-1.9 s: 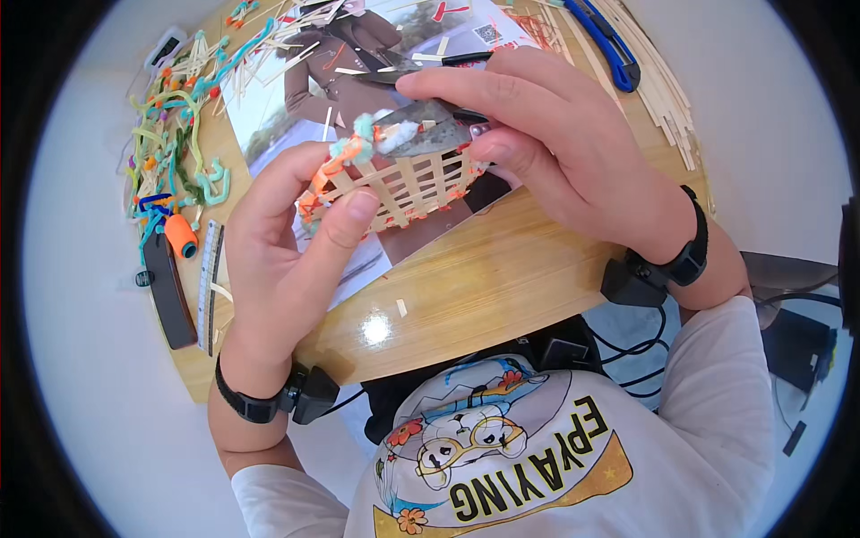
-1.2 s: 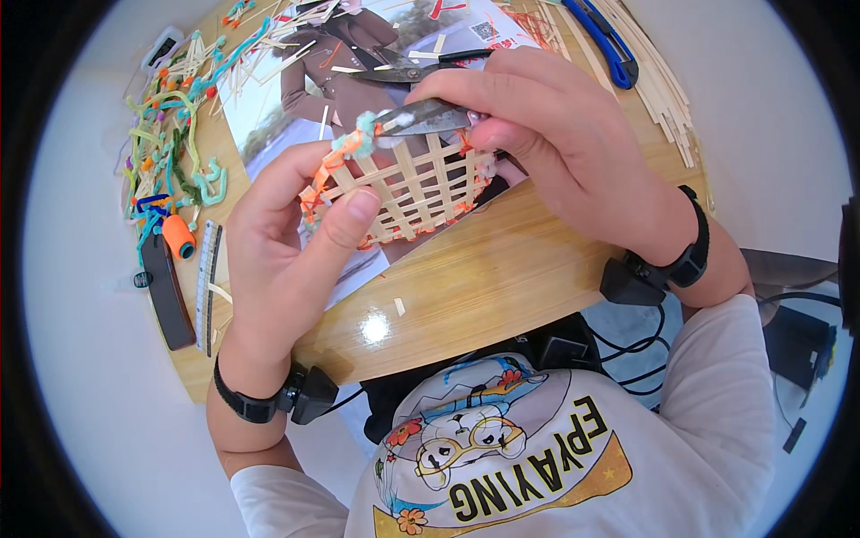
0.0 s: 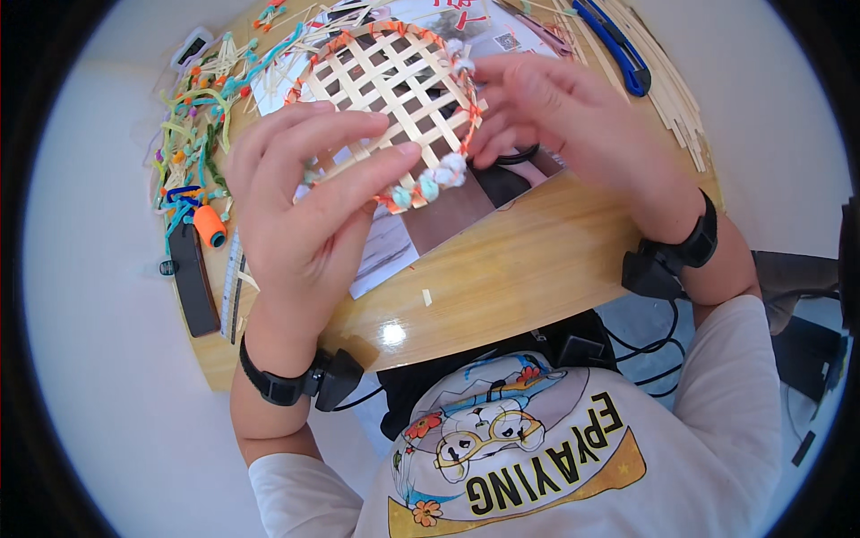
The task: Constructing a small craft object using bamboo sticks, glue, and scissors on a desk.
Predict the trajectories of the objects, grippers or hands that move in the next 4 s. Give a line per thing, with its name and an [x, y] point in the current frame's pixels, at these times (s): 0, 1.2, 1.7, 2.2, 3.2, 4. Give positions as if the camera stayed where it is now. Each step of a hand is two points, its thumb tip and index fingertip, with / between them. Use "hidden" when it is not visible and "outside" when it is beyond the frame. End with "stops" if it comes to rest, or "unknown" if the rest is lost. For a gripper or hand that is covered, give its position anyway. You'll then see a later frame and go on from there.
round woven bamboo lattice with orange rim: [387, 113] [429, 156] [437, 131] [393, 176] [391, 170] [406, 128]
left hand: [355, 186]/[404, 154] [322, 123]/[439, 147] [407, 163]/[405, 129] [320, 205]/[375, 169] [333, 159]/[331, 137] [350, 133]/[331, 87]
right hand: [512, 66]/[464, 82] [494, 112]/[474, 83] [504, 75]/[476, 73] [504, 64]/[487, 56] [491, 142]/[467, 104] [467, 131]/[449, 110]

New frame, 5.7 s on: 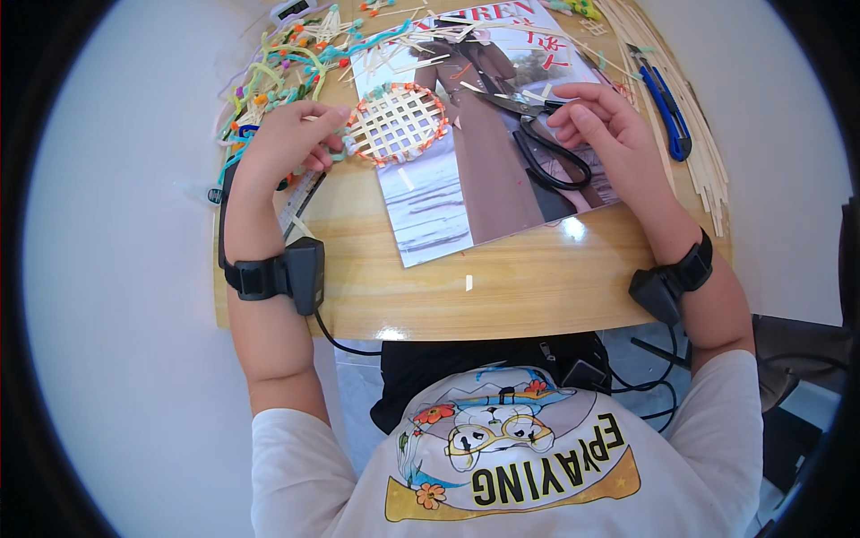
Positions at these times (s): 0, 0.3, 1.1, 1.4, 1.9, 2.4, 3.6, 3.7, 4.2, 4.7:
round woven bamboo lattice with orange rim: [396, 124] [402, 117] [231, 55] [246, 46] [252, 68] stops
small thread snips: [615, 85] [615, 85] [615, 85] [615, 85] [615, 85] [615, 85] [607, 86] [606, 83] [668, 69] [671, 56]
large black-handled scissors: [529, 114] [529, 114] [529, 114] [529, 114] [531, 114] [541, 109] [662, 57] stops
left hand: [345, 113]/[335, 128] [355, 112]/[353, 110] [204, 80]/[211, 81] [213, 69]/[220, 73] [234, 66]/[214, 63] [416, 126]/[418, 89] [429, 133]/[430, 97] [427, 133]/[428, 98] [447, 146]/[436, 97] [352, 87]/[343, 88]
right hand: [574, 111]/[554, 96] [574, 109]/[554, 96] [572, 114]/[553, 100] [572, 117]/[553, 102] [567, 135]/[566, 101] [566, 146]/[559, 96] [602, 97]/[603, 83] [611, 93]/[610, 85] [663, 73]/[663, 55] [585, 133]/[569, 87]

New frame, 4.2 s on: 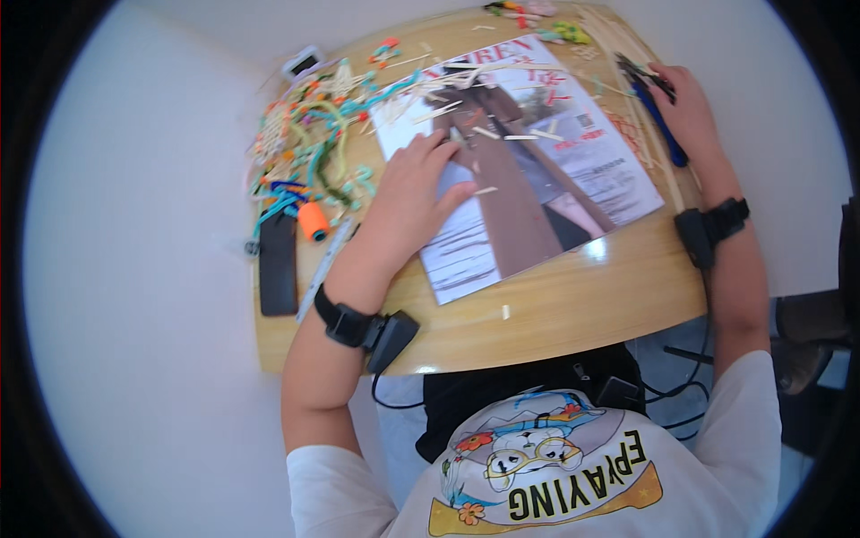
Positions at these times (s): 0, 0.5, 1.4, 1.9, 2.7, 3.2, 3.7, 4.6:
round woven bamboo lattice with orange rim: [273, 129] [273, 129] [382, 58] [538, 122] [591, 63] [608, 45] [574, 55] [552, 72]
long yellow-green pipe cleaner: [341, 141] hidden hidden [359, 165] [504, 143] [462, 86] [524, 153] [532, 195]
left hand: [465, 190]/[449, 144] [371, 142]/[362, 143] [349, 84]/[364, 104] [474, 135]/[486, 154] [432, 164]/[426, 159] [349, 128]/[345, 129] [426, 132]/[428, 109] [505, 215]/[501, 185]
right hand: [652, 85]/[650, 66] [588, 160]/[568, 118] [589, 131]/[577, 115] [574, 106]/[553, 122] [625, 53]/[600, 55] [647, 44]/[623, 39] [617, 66]/[591, 73] [590, 81]/[568, 83]

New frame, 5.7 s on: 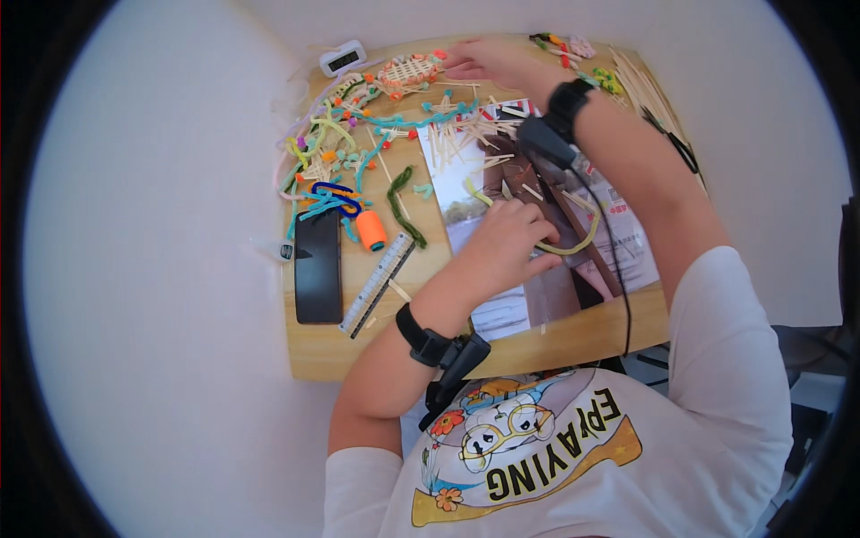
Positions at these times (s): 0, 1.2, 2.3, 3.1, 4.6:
long yellow-green pipe cleaner: [551, 247] [551, 197] [430, 168] stops
small bamboo cross with mint tips: [433, 306] [433, 306] [427, 257] [567, 213] [547, 218]
left hand: [552, 264]/[552, 244] [463, 211]/[455, 202] [420, 243]/[416, 226] [538, 223]/[538, 206] [533, 223]/[528, 225]
right hand: [450, 49]/[448, 56] [589, 206]/[580, 187] [589, 195]/[578, 181] [581, 220]/[577, 206] [566, 224]/[554, 222]

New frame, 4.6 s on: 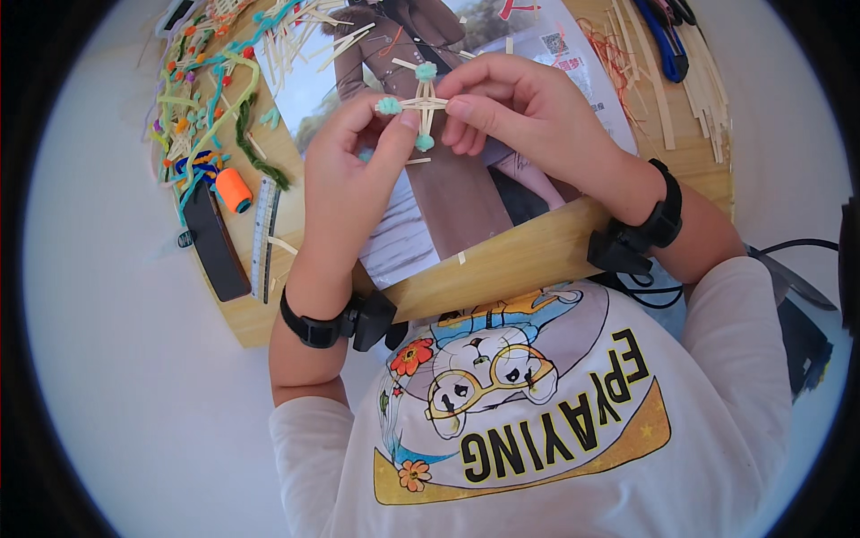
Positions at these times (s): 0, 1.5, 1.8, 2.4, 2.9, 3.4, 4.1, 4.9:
bunch of short bamboo offcuts: [298, 32] [338, 8] [361, 0] [416, 45] stops
long turquoise pipe cleaner: [266, 24] [266, 24] [266, 24] [279, 11] [246, 41] [263, 29] [177, 33] [244, 61]
left hand: [411, 115]/[408, 118] [370, 82]/[312, 27] [384, 83]/[324, 19] [258, 15]/[251, 4] [175, 47]/[175, 43] [211, 44]/[204, 32] [137, 22]/[149, 8] [363, 186]/[350, 173]
right hand: [457, 109]/[442, 106] [472, 94]/[463, 85] stops

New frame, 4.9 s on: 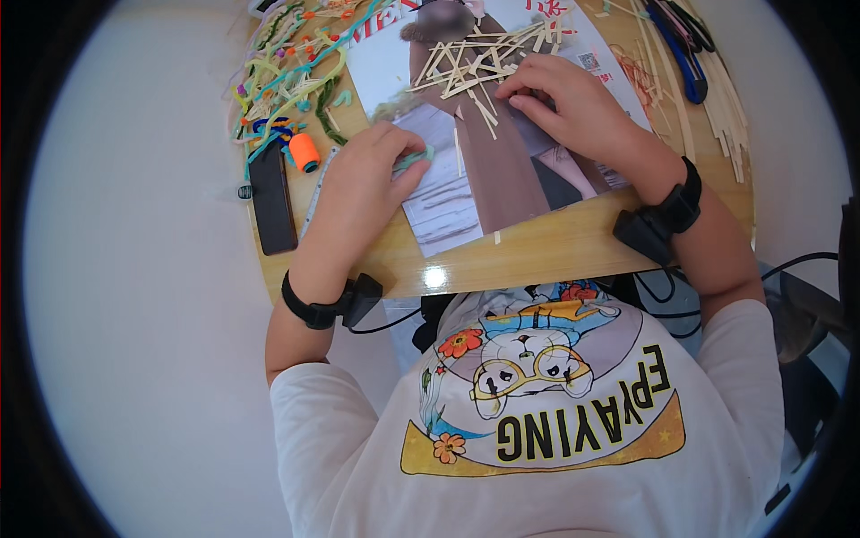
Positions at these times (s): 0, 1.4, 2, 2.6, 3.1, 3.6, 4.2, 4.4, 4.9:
small thread snips: [680, 19] [680, 19] [680, 19] [680, 19] [680, 19] [664, 10] [663, 1] outside [627, 3]
short mint pipe cleaner: [421, 157] [499, 89] [497, 80] [496, 63] [483, 76] [486, 73] [490, 76] [481, 77] [488, 71]
left hand: [423, 166]/[414, 153] [506, 120]/[502, 113] [460, 96]/[451, 87] [473, 101]/[456, 63] [441, 99]/[443, 97] [445, 96]/[445, 93] stops
right hand: [521, 102]/[512, 97] [511, 95]/[495, 75] [538, 87]/[530, 76] [541, 78]/[542, 66] [604, 14]/outside [662, 18]/[667, 19] [661, 11]/[663, 8] outside [641, 31]/outside

